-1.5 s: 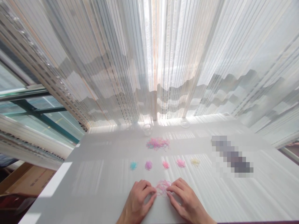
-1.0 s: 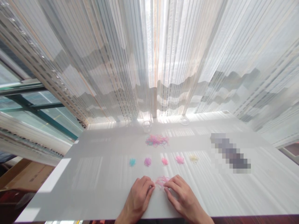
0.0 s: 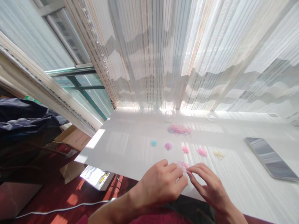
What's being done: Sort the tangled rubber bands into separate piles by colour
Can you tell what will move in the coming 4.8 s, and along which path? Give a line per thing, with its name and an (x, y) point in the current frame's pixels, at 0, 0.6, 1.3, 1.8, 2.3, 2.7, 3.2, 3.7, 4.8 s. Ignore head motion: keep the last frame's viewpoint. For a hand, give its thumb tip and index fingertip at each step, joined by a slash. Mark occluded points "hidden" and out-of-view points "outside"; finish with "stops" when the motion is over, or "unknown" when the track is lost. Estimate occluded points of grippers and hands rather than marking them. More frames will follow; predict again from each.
pink rubber band: hidden hidden (186, 163) (187, 160) (188, 159) (185, 154) (185, 150) (185, 150) hidden
left hand: (185, 179)/(180, 183) (185, 184)/(174, 187) (184, 166)/(186, 166) (184, 159)/(185, 163) (184, 160)/(185, 162) (182, 154)/(183, 156) (182, 150)/(184, 151) (182, 150)/(183, 150) (180, 164)/(183, 163)
right hand: (190, 172)/(187, 172) (193, 173)/(190, 172) (190, 165)/(187, 164) (191, 162)/(188, 162) (193, 161)/(192, 161) (195, 160)/(193, 159) (197, 159)/(194, 158) (197, 159)/(194, 159) (190, 164)/(187, 165)

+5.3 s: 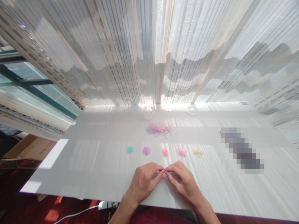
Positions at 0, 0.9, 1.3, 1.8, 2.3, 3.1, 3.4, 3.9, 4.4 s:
purple rubber band: hidden hidden (164, 168) (164, 170) (145, 153) (146, 152) (146, 152) hidden hidden
left hand: (162, 171)/(164, 172) (160, 170)/(161, 171) (161, 171)/(163, 168) (161, 172)/(163, 172) (143, 154)/(144, 155) (144, 153)/(145, 153) (144, 154)/(145, 153) (154, 175)/(157, 170) (158, 178)/(161, 173)

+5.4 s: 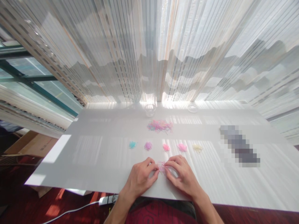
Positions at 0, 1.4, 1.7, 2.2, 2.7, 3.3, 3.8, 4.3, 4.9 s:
purple rubber band: hidden hidden hidden hidden (165, 165) (164, 166) (151, 151) (147, 147) (147, 147)
left hand: (156, 171)/(158, 170) (164, 167)/(165, 167) (164, 168)/(165, 167) (164, 168)/(165, 167) (163, 167)/(165, 167) (161, 168)/(162, 169) (149, 153)/(151, 153) (145, 148)/(146, 147) (143, 150)/(146, 147)

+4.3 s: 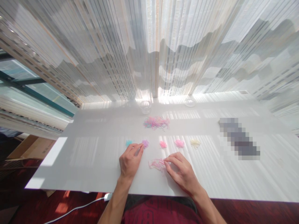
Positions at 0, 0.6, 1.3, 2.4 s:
left hand: (141, 146)/(142, 145) (140, 149)/(142, 146) (153, 164)/(155, 160) (157, 161)/(160, 160)

